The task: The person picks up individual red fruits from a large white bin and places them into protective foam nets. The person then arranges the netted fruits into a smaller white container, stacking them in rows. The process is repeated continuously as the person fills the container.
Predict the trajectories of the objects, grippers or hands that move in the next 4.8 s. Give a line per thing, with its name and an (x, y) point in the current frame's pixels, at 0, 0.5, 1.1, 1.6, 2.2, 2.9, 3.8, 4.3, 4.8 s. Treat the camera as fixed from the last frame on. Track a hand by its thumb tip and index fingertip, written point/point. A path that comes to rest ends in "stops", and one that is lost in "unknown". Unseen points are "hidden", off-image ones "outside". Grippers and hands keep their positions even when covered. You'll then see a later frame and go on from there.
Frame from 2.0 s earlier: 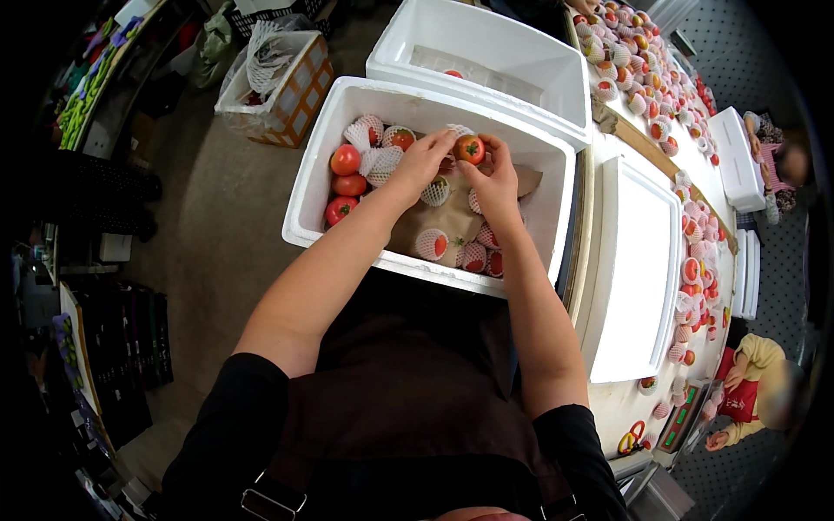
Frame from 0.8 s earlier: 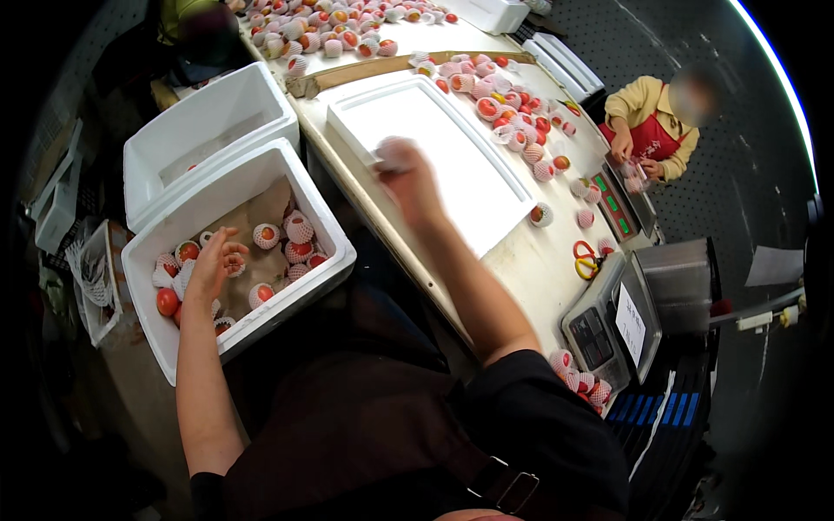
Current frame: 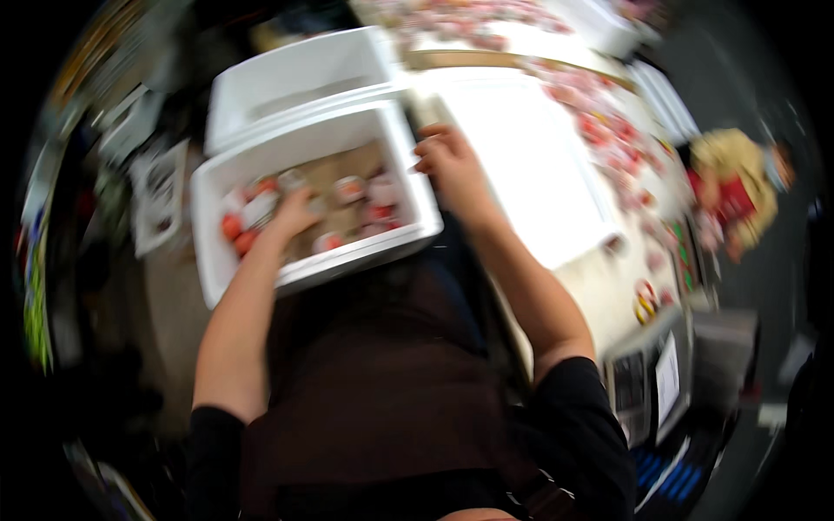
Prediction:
white foam box lined with brown paper: (315, 202) (315, 202) (315, 202) (315, 202) (315, 202) (315, 202) (315, 200) (311, 204) (320, 224)
red tomato with green top: (314, 204) (307, 180) (312, 170) (328, 153) (306, 166) (299, 169) (474, 244) (596, 305) (596, 305)
white foam net: (314, 207) (307, 181) (313, 170) (303, 175) (305, 185) (290, 173) (484, 252) (596, 305) (596, 305)
red tomato with green top: (266, 188) (266, 188) (266, 188) (266, 188) (266, 188) (266, 188) (266, 188) (266, 188) (289, 207)
white foam net: (266, 188) (266, 188) (266, 188) (266, 188) (266, 188) (266, 188) (266, 188) (266, 188) (287, 204)
left hand: (320, 216)/(315, 192) (296, 175)/(306, 181) (303, 173)/(308, 174) (302, 164)/(319, 162) (313, 164)/(327, 163) (323, 170)/(314, 161) (322, 260)/(318, 239) (305, 293)/(297, 278) (277, 223)/(276, 226)
right hand: (427, 144)/(422, 136) (302, 194)/(303, 173) (307, 188)/(310, 168) (350, 139)/(331, 148) (326, 177)/(319, 148) (332, 161)/(337, 160) (639, 208)/(630, 205) (382, 266)/(380, 248) (371, 234)/(377, 227)

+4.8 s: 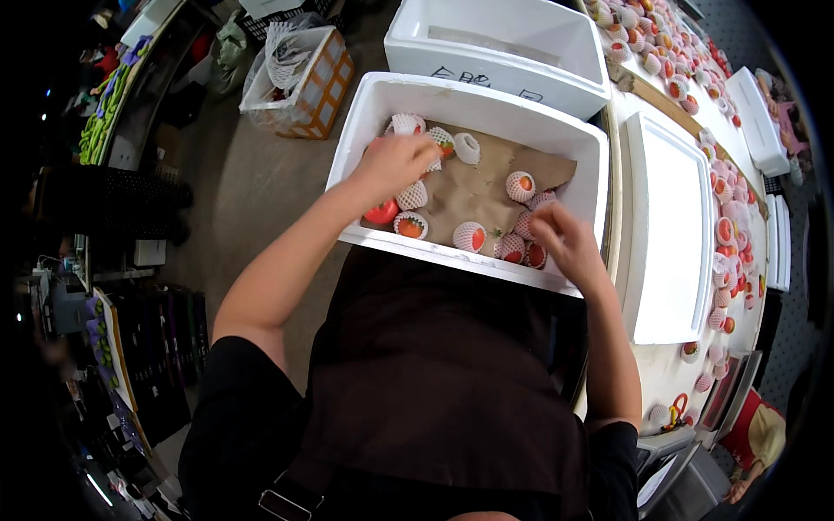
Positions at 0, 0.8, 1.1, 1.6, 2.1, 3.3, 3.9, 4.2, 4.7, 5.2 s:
red tomato with green top: (442, 145) (507, 152) (499, 158) (529, 152) (516, 148) (501, 146) (528, 145) (666, 85) hidden hidden
white foam net: (440, 141) (507, 149) (498, 155) (490, 154) (469, 132) (508, 170) (522, 146) (671, 89) hidden hidden
left hand: (435, 158)/(428, 159) (510, 162)/(499, 141) (488, 142)/(480, 140) (487, 122)/(494, 141) (466, 106)/(475, 113) (497, 118)/(517, 140) (491, 116)/(505, 139) (467, 107)/(477, 121) (435, 91)/(444, 99) (410, 88)/(418, 92)
right hand: (531, 227)/(537, 222) (518, 150)/(515, 142) (499, 158)/(515, 141) (557, 146)/(530, 132) (548, 143)/(523, 127) (532, 149)/(520, 146) (535, 136)/(539, 125) (684, 87)/(667, 84) (549, 126)/(541, 121) (420, 176)/(422, 145)

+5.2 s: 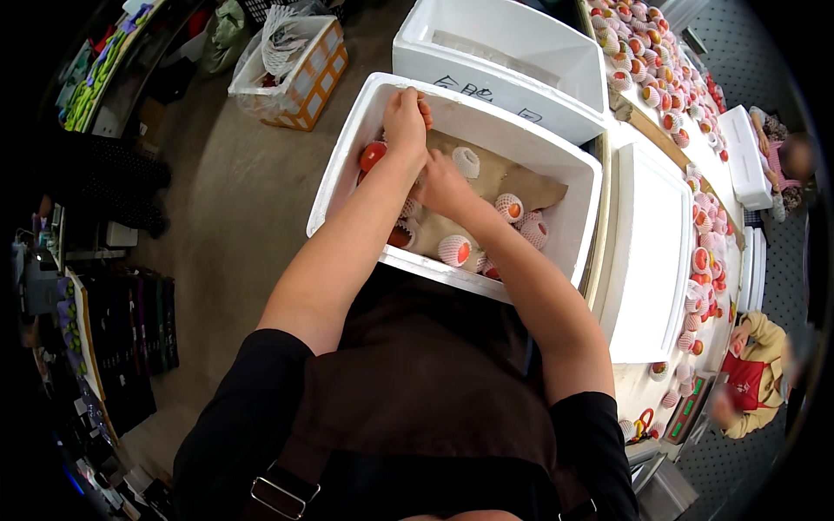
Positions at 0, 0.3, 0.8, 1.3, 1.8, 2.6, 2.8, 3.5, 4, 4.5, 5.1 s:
red and green tomato: (409, 206) (437, 186) (489, 149) (486, 160) (491, 160) (492, 152) (503, 150) (510, 154) (493, 148) (622, 135) hidden
white foam net: (409, 206) (438, 184) (492, 144) (492, 153) (510, 167) (484, 138) (477, 147) (502, 137) (497, 144) (622, 126) hidden
small white foam net: hidden hidden (516, 146) (493, 185) stops
left hand: (414, 93)/(421, 99) (420, 94)/(427, 101) (498, 152)/(496, 130) (490, 147)/(497, 143) (482, 137)/(500, 150) (477, 127)/(489, 136) (473, 121)/(482, 132) (506, 158)/(508, 146) (498, 157)/(491, 137) (486, 126)/(493, 145) (467, 117)/(473, 130)
right hand: (411, 184)/(416, 152) (395, 181)/(405, 151) (515, 148)/(506, 150) (498, 158)/(507, 159) (522, 156)/(517, 157) (479, 167)/(503, 141) (493, 158)/(507, 140) (531, 148)/(508, 163) (508, 157)/(516, 154) (632, 127)/(619, 128) (618, 131)/(613, 127)

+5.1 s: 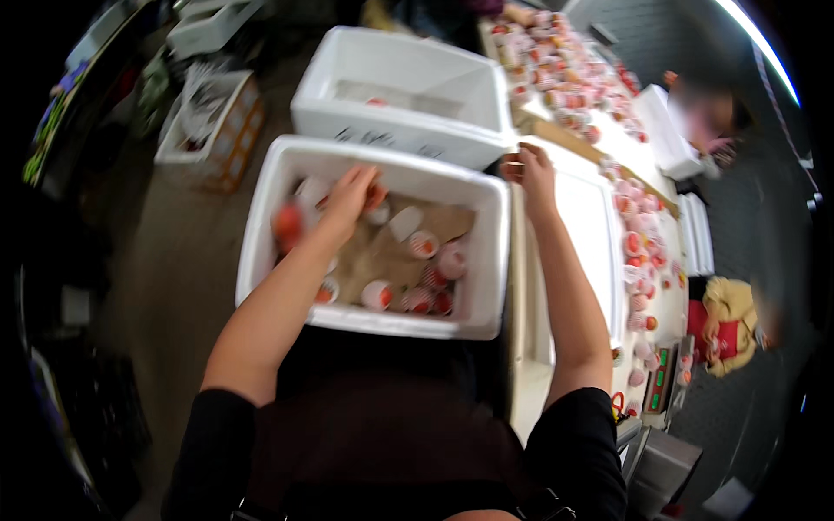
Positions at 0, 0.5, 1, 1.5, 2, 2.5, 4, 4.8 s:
orange-red tomato with stem: hidden (315, 212) (389, 196) (427, 194) (423, 191) (418, 204) (432, 195) hidden
white foam net: hidden (312, 215) (379, 215) (402, 191) (373, 168) (413, 183) (432, 192) hidden
left hand: (371, 167)/(379, 178) (400, 193)/(398, 190) (348, 156)/(350, 160) (399, 185)/(403, 179) (368, 161)/(374, 150) (417, 217)/(412, 186) (390, 176)/(403, 192) (367, 167)/(373, 172)
right hand: (523, 150)/(518, 147) (308, 235)/(305, 200) (379, 207)/(383, 186) (429, 199)/(429, 179) (413, 205)/(434, 172) (433, 193)/(430, 186) (430, 194)/(434, 183) (521, 144)/(512, 142)

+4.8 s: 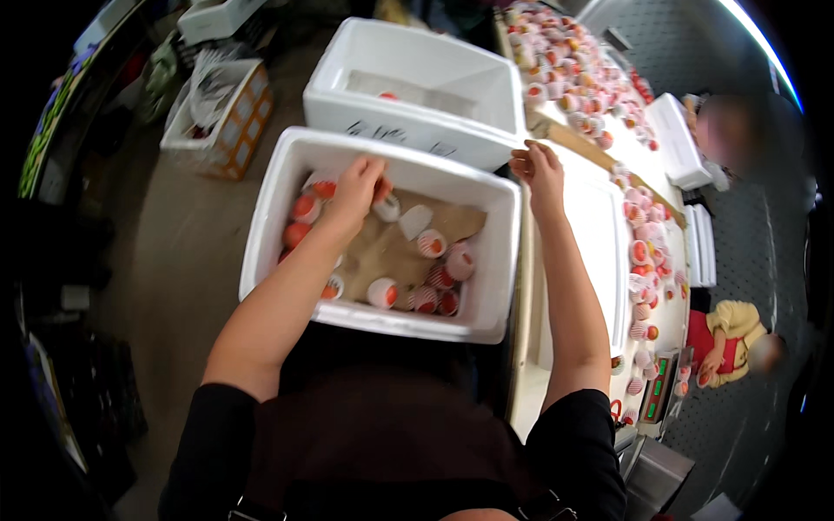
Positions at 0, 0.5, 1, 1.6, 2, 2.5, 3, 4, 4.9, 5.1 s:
red tomato with green stem: (323, 188) (323, 188) (361, 188) (411, 190) (412, 199) (393, 205) (429, 187) (429, 197) (418, 199) (407, 192)
white foam net: (322, 184) (322, 184) (362, 181) (415, 180) (434, 196) (420, 207) (414, 191) (411, 164) (426, 202) (409, 189)
left hand: (377, 162)/(383, 167) (342, 145)/(345, 144) (376, 151)/(372, 151) (410, 183)/(414, 176) (407, 183)/(422, 180) (395, 181)/(419, 196) (402, 173)/(417, 186) (419, 195)/(405, 150) (417, 187)/(424, 184) (421, 194)/(418, 178)
right hand: (534, 146)/(524, 143) (338, 190)/(338, 169) (351, 210)/(359, 185) (430, 193)/(433, 187) (453, 188)/(442, 185) (439, 192)/(437, 196) (433, 191)/(433, 177) (454, 183)/(422, 189) (438, 197)/(444, 192) (432, 203)/(443, 194)

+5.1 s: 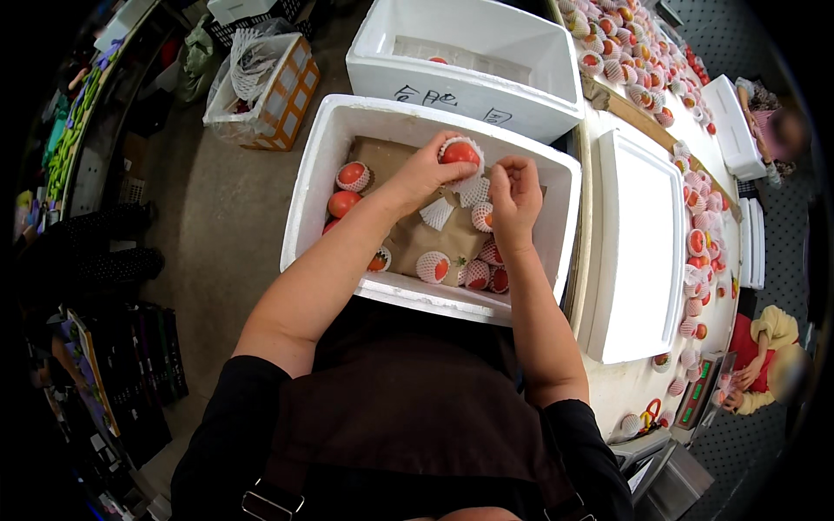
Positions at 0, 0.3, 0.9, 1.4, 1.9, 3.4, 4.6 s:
red tomato with green stem: (459, 159) (473, 171) (676, 364) hidden hidden hidden hidden
white foam net: (461, 156) (472, 170) (682, 362) hidden hidden hidden hidden
orange-red tomato with stem: (378, 259) (378, 259) (378, 259) (378, 259) (378, 259) (479, 159) (472, 165)
white foam net: (380, 258) (380, 258) (380, 258) (380, 258) (380, 258) (463, 157) (471, 176)
left hand: (473, 160)/(470, 144) (454, 142)/(475, 166) (450, 144)/(462, 163) (418, 117)/(426, 123) (389, 102)/(404, 110) (450, 137)/(452, 143) (465, 164)/(478, 151)
right hand: (485, 171)/(497, 161) (468, 185)/(486, 152) (692, 362)/(682, 356) (671, 280)/(668, 271) (379, 246)/(371, 216) (483, 160)/(484, 150) (500, 163)/(481, 147)

